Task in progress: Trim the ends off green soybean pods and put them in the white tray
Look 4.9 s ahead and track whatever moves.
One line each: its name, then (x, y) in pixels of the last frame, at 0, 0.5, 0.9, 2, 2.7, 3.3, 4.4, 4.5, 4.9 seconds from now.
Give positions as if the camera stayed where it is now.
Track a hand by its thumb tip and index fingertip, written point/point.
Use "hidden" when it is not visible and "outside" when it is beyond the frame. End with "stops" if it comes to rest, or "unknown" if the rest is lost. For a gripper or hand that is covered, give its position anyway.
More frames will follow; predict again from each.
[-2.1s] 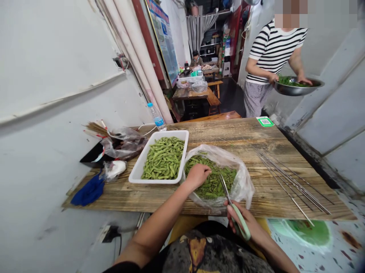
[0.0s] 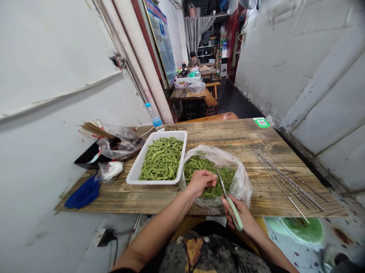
green soybean pod: hidden hidden hidden hidden hidden hidden (214, 185) (214, 180) (216, 177)
left hand: (217, 174)/(212, 175) (208, 174)/(205, 173) (214, 180)/(214, 178) (218, 174)/(215, 175) (216, 176)/(209, 178) (200, 167)/(203, 168) (218, 183)/(216, 184) (217, 178)/(213, 177) (218, 178)/(212, 176)

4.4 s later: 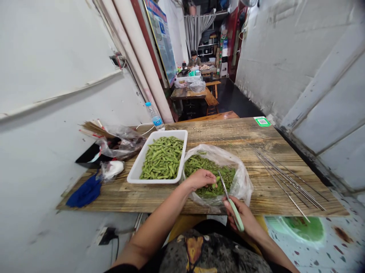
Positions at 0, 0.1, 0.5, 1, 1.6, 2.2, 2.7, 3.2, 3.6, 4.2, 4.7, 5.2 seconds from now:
green soybean pod: (214, 184) (214, 179) (216, 176) (204, 168) hidden hidden hidden hidden hidden hidden hidden hidden
green soybean pod: hidden hidden hidden hidden hidden (212, 183) (208, 179) (216, 182) (159, 141) hidden hidden hidden
left hand: (218, 182)/(216, 183) (218, 178)/(214, 176) (218, 177)/(212, 175) (204, 165)/(201, 165) (204, 166)/(204, 166) (219, 180)/(217, 183) (217, 174)/(213, 176) (221, 180)/(216, 180) (164, 142)/(164, 141) (201, 165)/(203, 168) (214, 180)/(215, 181) (215, 181)/(214, 181)

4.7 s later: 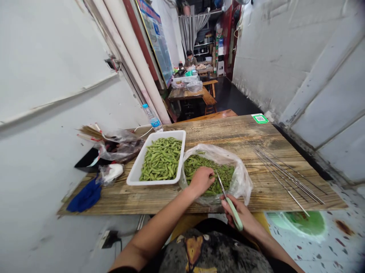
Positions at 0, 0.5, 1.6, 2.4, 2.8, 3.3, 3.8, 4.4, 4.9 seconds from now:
green soybean pod: (214, 177) (214, 177) (198, 160) hidden hidden hidden hidden hidden hidden
green soybean pod: hidden hidden hidden hidden (213, 179) (213, 178) (210, 172) (185, 155) hidden
left hand: (214, 178)/(214, 180) (215, 180)/(213, 180) (203, 165)/(203, 161) (201, 172)/(203, 173) (215, 182)/(213, 181) (218, 182)/(216, 182) (217, 171)/(212, 173) (193, 155)/(191, 157) (194, 172)/(192, 173)

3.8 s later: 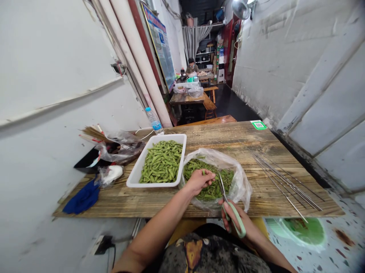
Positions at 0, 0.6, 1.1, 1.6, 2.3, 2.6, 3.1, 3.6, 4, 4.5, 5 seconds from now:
green soybean pod: (210, 176) (186, 158) hidden hidden hidden hidden hidden hidden hidden hidden hidden
green soybean pod: hidden hidden hidden hidden hidden hidden (201, 180) (208, 179) (210, 184) (212, 187) (211, 182)
left hand: (217, 174)/(212, 177) (194, 158)/(192, 160) (194, 175)/(192, 176) (208, 181)/(209, 179) (196, 186)/(197, 186) (194, 185)/(201, 178) (202, 181)/(204, 181) (213, 182)/(211, 177) (214, 185)/(210, 187) (217, 188)/(212, 190) (215, 178)/(211, 182)
right hand: (223, 203)/(221, 210) (223, 203)/(220, 203) (222, 204)/(218, 205) (218, 207)/(216, 207) (223, 203)/(221, 203) (223, 204)/(220, 205) (221, 206)/(219, 205) (220, 207)/(217, 206) (219, 208)/(219, 200) (218, 209)/(217, 206) (220, 205)/(217, 207)

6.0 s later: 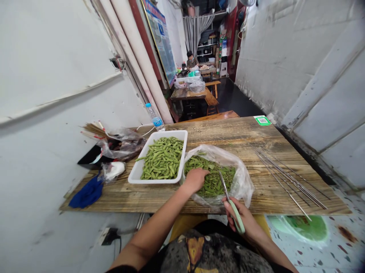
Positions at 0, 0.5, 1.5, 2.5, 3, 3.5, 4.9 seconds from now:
green soybean pod: hidden (210, 169) (214, 180) (204, 176) hidden hidden hidden
left hand: (204, 176)/(210, 176) (210, 173)/(211, 170) (217, 180)/(215, 184) (207, 173)/(201, 173) (211, 180)/(212, 179) (219, 181)/(217, 182) (200, 176)/(198, 180)

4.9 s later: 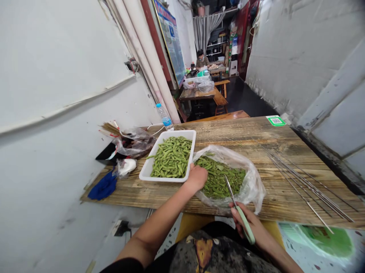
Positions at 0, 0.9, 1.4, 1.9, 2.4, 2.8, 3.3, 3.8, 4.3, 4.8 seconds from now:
green soybean pod: hidden (220, 180) (223, 181) (224, 181) (211, 172) hidden hidden hidden hidden hidden
green soybean pod: hidden hidden hidden hidden hidden hidden hidden hidden (219, 176) (222, 183)
left hand: (208, 177)/(206, 181) (224, 184)/(221, 184) (226, 182)/(220, 181) (225, 174)/(215, 177) (212, 166)/(205, 169) (184, 146)/(185, 143) (216, 172)/(215, 176) (211, 172)/(214, 171) (225, 173)/(222, 178) (228, 184)/(224, 186)
right hand: (232, 209)/(228, 208) (230, 208)/(228, 201) (233, 205)/(230, 204) (232, 203)/(233, 214) (228, 208)/(228, 210) (230, 207)/(228, 208) (233, 207)/(231, 208) (233, 206)/(230, 206) stops

